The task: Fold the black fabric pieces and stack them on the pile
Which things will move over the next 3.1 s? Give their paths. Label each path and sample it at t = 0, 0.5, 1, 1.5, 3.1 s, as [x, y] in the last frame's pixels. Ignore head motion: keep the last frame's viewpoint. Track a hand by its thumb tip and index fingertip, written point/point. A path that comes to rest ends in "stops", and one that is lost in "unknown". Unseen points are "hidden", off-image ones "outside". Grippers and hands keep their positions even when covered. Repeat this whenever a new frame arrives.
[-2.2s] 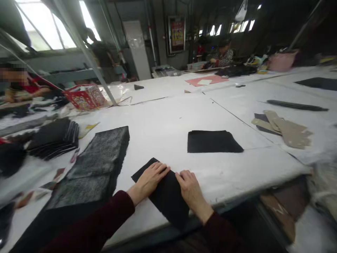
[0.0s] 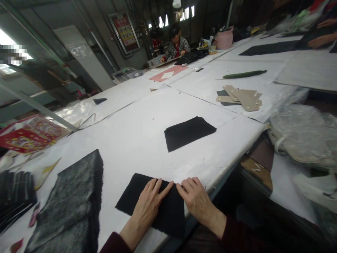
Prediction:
black fabric piece: [156, 205] [156, 203] [153, 204] [165, 179] [161, 151]
left hand: [155, 195]/[173, 182] [155, 196]/[174, 182] [139, 184]/[147, 176] [156, 176]/[158, 171] outside
right hand: [182, 192]/[176, 185] [185, 190]/[178, 183] [177, 191]/[172, 184] [187, 175]/[178, 170] [139, 183]/[139, 177]

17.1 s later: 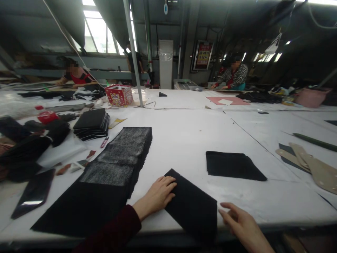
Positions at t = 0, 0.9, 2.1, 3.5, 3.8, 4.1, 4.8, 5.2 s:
black fabric piece: [190, 206] [185, 203] [185, 199] [181, 194] [182, 195] [183, 195] stops
left hand: [174, 196]/[180, 186] [176, 180]/[179, 177] [174, 176]/[179, 169] [173, 168]/[177, 164] [172, 171]/[179, 165] [172, 173]/[181, 167] [177, 176]/[186, 171] [180, 178]/[190, 174]
right hand: [217, 208]/[216, 202] [184, 175]/[182, 172] [181, 178]/[177, 172] [180, 170]/[176, 167] [184, 172]/[179, 169] [186, 174]/[181, 171] [193, 181]/[188, 178] [197, 184]/[192, 181]

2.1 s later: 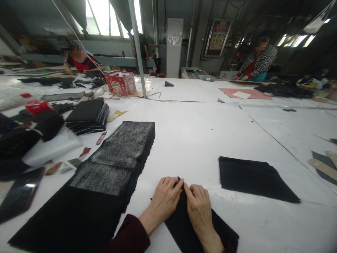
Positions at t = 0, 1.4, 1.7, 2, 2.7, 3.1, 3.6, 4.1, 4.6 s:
black fabric piece: [192, 223] [186, 211] [187, 211] [188, 212] [187, 213] [187, 212] stops
left hand: [179, 190]/[185, 181] [179, 179]/[183, 174] [177, 182]/[186, 175] [177, 185]/[188, 177] [183, 190]/[195, 184] [187, 193]/[200, 188] [191, 199]/[207, 195] [198, 207]/[216, 204] [201, 210]/[225, 214]
right hand: [188, 193]/[183, 184] [187, 181]/[183, 177] [191, 184]/[185, 179] [194, 188]/[188, 182] [203, 198]/[197, 192] [209, 204]/[202, 198] [217, 213]/[209, 206] [224, 222]/[216, 214] [232, 232]/[224, 224]

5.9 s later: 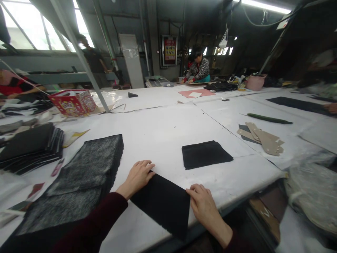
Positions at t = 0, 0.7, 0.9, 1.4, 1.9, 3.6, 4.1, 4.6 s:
black fabric piece: [162, 202] [189, 185] [207, 157] [184, 159] stops
black fabric piece: [45, 240] [45, 240] [45, 240] [45, 240] outside hidden [111, 228] [160, 209]
left hand: [152, 173]/[155, 170] [173, 179]/[174, 179] [191, 150]/[190, 152] [163, 161]/[161, 157] [68, 244]/[72, 243] unknown
right hand: [193, 197]/[184, 190] [207, 186]/[200, 179] [216, 148]/[212, 145] unknown

